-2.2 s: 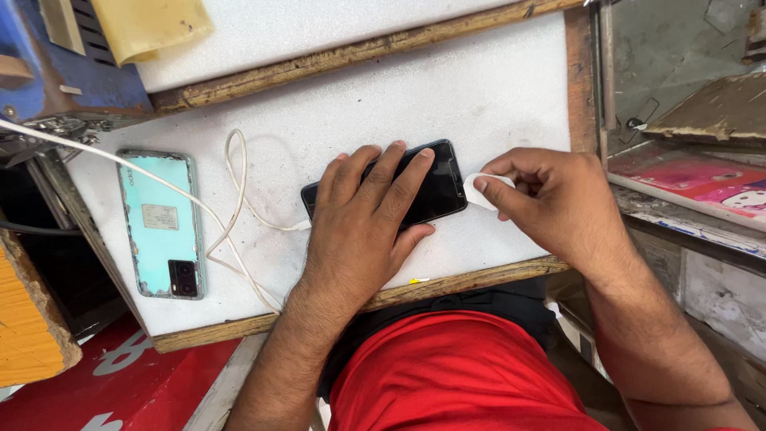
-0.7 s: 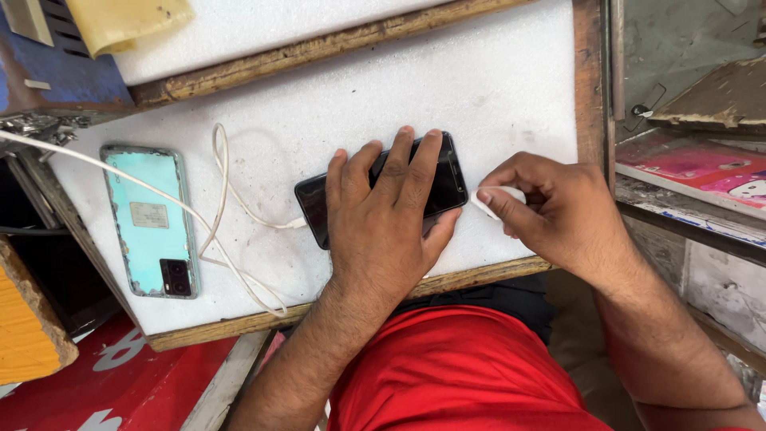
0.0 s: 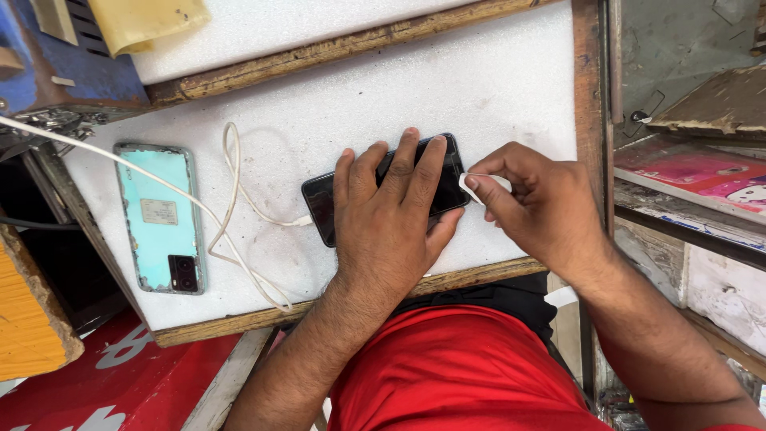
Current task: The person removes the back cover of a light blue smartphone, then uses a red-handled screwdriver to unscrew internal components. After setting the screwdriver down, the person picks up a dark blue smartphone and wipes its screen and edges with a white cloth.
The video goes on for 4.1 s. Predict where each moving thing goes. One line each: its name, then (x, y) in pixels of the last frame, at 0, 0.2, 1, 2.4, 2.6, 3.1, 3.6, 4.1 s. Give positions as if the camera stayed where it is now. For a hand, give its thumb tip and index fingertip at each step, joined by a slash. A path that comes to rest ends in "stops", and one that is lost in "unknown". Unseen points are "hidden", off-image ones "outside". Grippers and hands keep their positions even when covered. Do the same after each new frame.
white plastic pry card: (481, 188) (490, 188) (495, 191) (492, 179) (492, 181) (485, 174) (489, 178) (495, 178)
left hand: (456, 213)/(440, 143) (457, 215)/(437, 142) (456, 213)/(437, 145) (456, 217)/(436, 152) (458, 215)/(435, 151) (456, 216)/(433, 151) (441, 227)/(428, 149) (432, 236)/(412, 144)

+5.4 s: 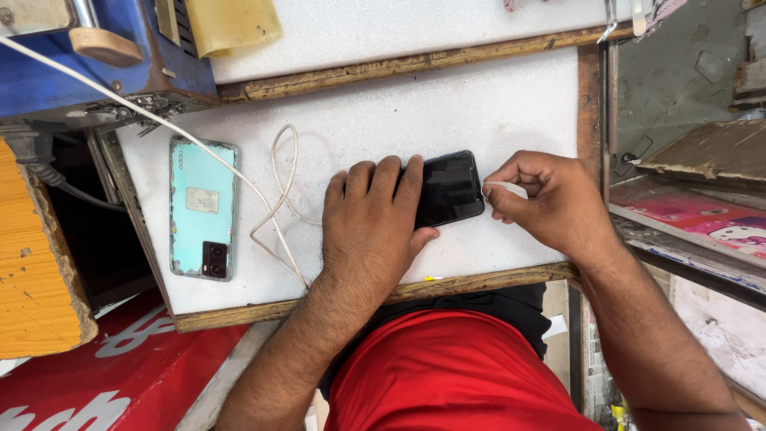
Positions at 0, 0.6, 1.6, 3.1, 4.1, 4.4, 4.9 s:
dark blue smartphone: (410, 195) (408, 195) hidden outside stops
white charging cable: (278, 208) (278, 208) outside (44, 118) stops
white plastic pry card: (505, 192) (501, 193) (494, 155) (305, 197) (323, 185) (325, 185) (317, 181)
light blue smartphone: (203, 208) (203, 208) (203, 208) (410, 194) stops
light blue back cover with grey inside: (202, 206) (202, 206) (202, 206) (412, 193) stops
black camera lens cover: (214, 259) (214, 259) (214, 259) (365, 219) stops
left hand: (434, 240)/(416, 161) (431, 241)/(414, 161) outside (296, 195)/(298, 180) (324, 188)/(323, 174) (323, 186)/(321, 172) (328, 178)/(326, 172)
right hand: (488, 190)/(493, 190) (486, 193)/(490, 194) (480, 158)/(476, 138) (455, 228)/(452, 151) (455, 228)/(457, 152) (455, 231)/(465, 144) (456, 229)/(474, 147)

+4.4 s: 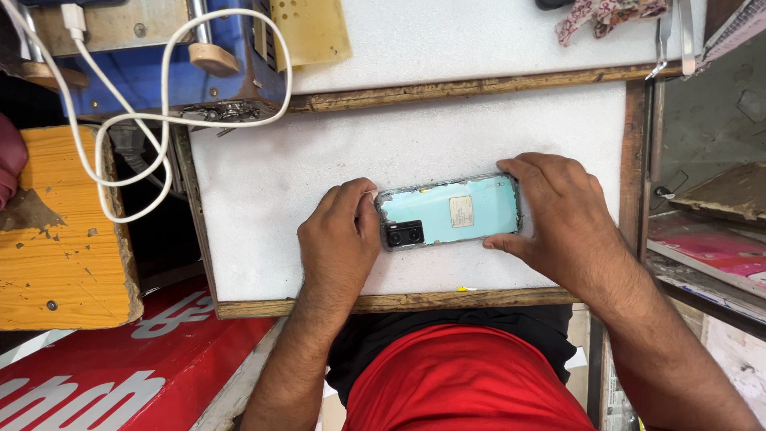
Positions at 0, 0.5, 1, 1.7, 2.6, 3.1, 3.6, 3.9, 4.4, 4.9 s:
white plastic pry card: (369, 196) (361, 192) (368, 201) (257, 264) hidden hidden hidden hidden (353, 240) (433, 259)
light blue back cover with grey inside: (452, 213) (449, 211) (449, 213) (346, 232) (291, 188) stops
black camera lens cover: (405, 233) (401, 233) (399, 234) hidden (392, 219) (394, 218) (394, 217) (393, 218) (394, 219) (408, 194)
left hand: (367, 197)/(367, 184) (373, 190)/(371, 184) (386, 205)/(382, 198) (267, 258)/(264, 251) (397, 261)/(412, 240) (400, 252)/(413, 238) (395, 252)/(408, 235) (396, 252)/(410, 237) (362, 245)/(356, 230) (436, 262)/(431, 255)
right hand: (489, 251)/(507, 168) (490, 248)/(515, 172) (481, 251)/(480, 179) (492, 257)/(476, 189) (479, 207)/(482, 193) (479, 223)/(482, 201) (602, 167)/(596, 140) (482, 210)/(492, 198) (653, 163)/(629, 149) (448, 253)/(452, 176)

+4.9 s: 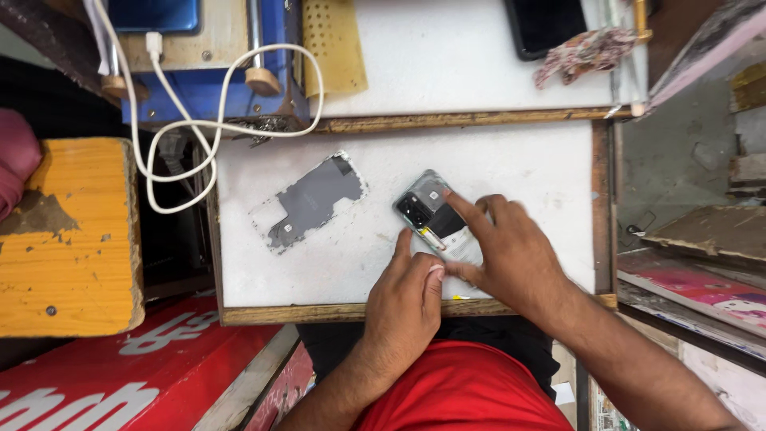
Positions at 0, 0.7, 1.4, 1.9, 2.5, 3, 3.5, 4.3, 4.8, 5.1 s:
white plastic pry card: (436, 271) (434, 164) (433, 54) stops
black camera lens cover: (414, 210) (478, 204) (476, 203) (481, 202) (480, 196) (483, 197) hidden hidden (524, 204) (400, 234)
red-handled screwdriver: hidden outside hidden hidden (526, 177) (341, 214) (360, 208) (384, 202) (377, 248) (372, 244)
left hand: (439, 271)/(433, 266) (440, 186)/(439, 181) (456, 240)/(461, 219) (419, 262)/(425, 224) (415, 274)/(411, 240) (349, 219)/(314, 195) (368, 208)/(351, 192) (386, 210)/(377, 197) (399, 263)/(390, 237) (387, 240)/(382, 229)
right hand: (449, 264)/(453, 194) (509, 252)/(503, 244) outside outside (516, 189)/(516, 174) (482, 230)/(470, 204) (490, 224)/(458, 205) (486, 217)/(457, 197) (526, 202)/(537, 198) (458, 250)/(460, 234)

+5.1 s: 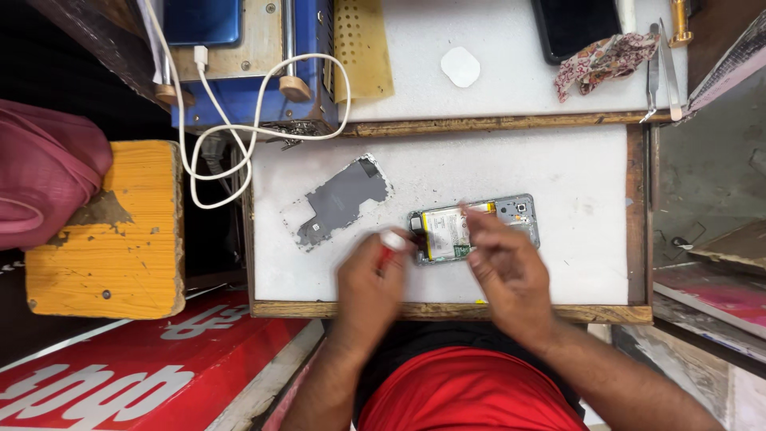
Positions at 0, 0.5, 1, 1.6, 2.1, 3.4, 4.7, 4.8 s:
light blue back cover with grey inside: (336, 202) (321, 217) (314, 218) stops
black camera lens cover: (415, 239) (313, 209) (298, 219) stops
red-handled screwdriver: (388, 249) (297, 223) (292, 232) (382, 221) (393, 219) stops
left hand: (403, 245)/(397, 234) (321, 236)/(293, 204) (322, 243)/(287, 208) (405, 218)/(378, 203) (414, 220)/(392, 204) (407, 218)/(394, 205) (404, 220)/(389, 202) (402, 222)/(395, 202)
right hand: (473, 257)/(475, 241) (490, 256)/(493, 198) (489, 264)/(498, 219) (485, 267)/(480, 222) (483, 267)/(483, 227) (485, 268)/(489, 232) (419, 308)/(412, 255) (416, 306)/(410, 254)

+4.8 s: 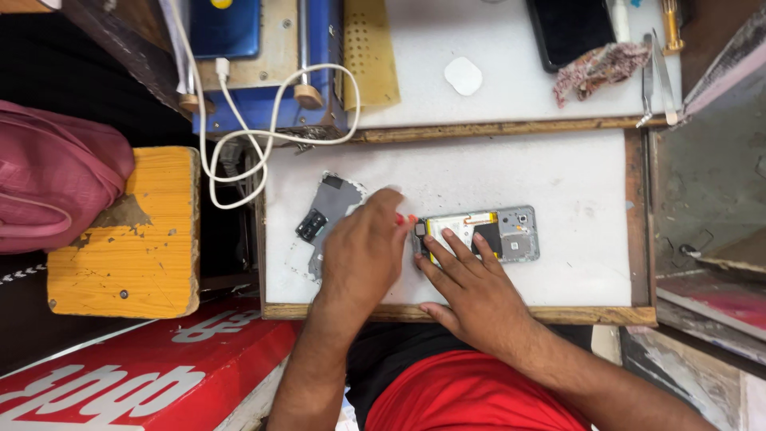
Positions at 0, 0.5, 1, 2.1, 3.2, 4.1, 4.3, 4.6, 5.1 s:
red-handled screwdriver: (401, 219) (412, 211) (416, 213) (337, 253) (314, 258) (380, 241) (386, 236) (383, 238) (415, 237)
left hand: (411, 224)/(404, 204) (412, 228)/(414, 207) (413, 230)/(414, 209) (346, 251)/(316, 228) (339, 251)/(312, 221) (390, 241)/(364, 224) (397, 235)/(377, 221) (395, 233)/(373, 221) (415, 245)/(406, 235)
right hand: (423, 308)/(418, 257) (423, 306)/(418, 257) (424, 304)/(418, 258) (430, 235)/(428, 225) (419, 223)/(417, 211) (498, 272)/(494, 202) (518, 272)/(523, 208) (517, 270)/(531, 226) (516, 270)/(532, 237)

